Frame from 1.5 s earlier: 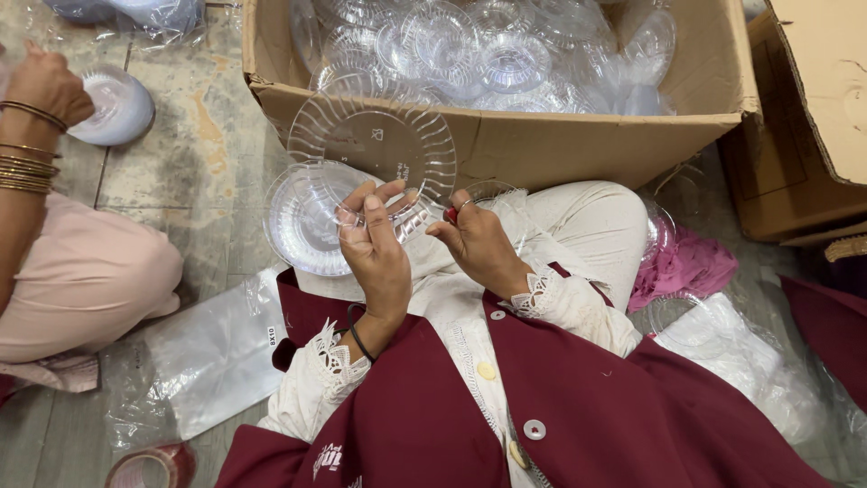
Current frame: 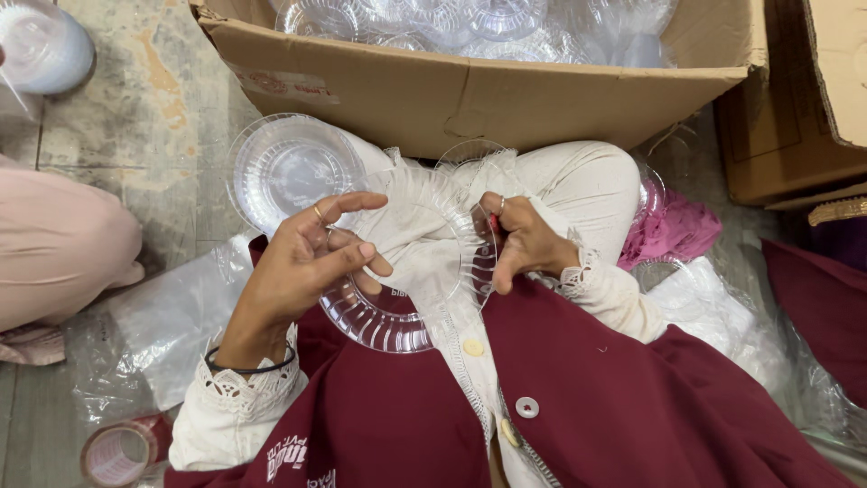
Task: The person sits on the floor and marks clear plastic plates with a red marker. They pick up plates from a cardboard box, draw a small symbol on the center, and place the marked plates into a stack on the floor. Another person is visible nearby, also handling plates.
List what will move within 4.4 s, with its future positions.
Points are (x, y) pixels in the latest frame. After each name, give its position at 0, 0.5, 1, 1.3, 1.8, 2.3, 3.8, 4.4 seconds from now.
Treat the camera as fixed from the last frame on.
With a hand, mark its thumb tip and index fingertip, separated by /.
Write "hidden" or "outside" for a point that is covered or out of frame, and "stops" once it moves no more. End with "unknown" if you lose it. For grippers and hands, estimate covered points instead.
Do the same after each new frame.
clear ribbed plastic plate: (404, 266) (393, 269) (386, 263) (400, 220) (395, 158) (426, 187) (399, 174) (393, 154)
red marker: (494, 225) (488, 244) (485, 252) (496, 187) (496, 174) (513, 195) (491, 182) (482, 186)
left hand: (370, 251)/(378, 206) (364, 258)/(370, 211) (360, 254)/(366, 209) (350, 183)/(371, 147) (364, 180)/(374, 165) (363, 201)/(352, 155) (383, 202)/(395, 198) (383, 190)/(394, 183)
right hand: (508, 292)/(502, 228) (498, 295)/(499, 245) (489, 288)/(492, 258) (472, 189)/(476, 190) (476, 155)/(463, 156) (488, 174)/(487, 182) (486, 224)/(483, 182) (459, 235)/(475, 177)

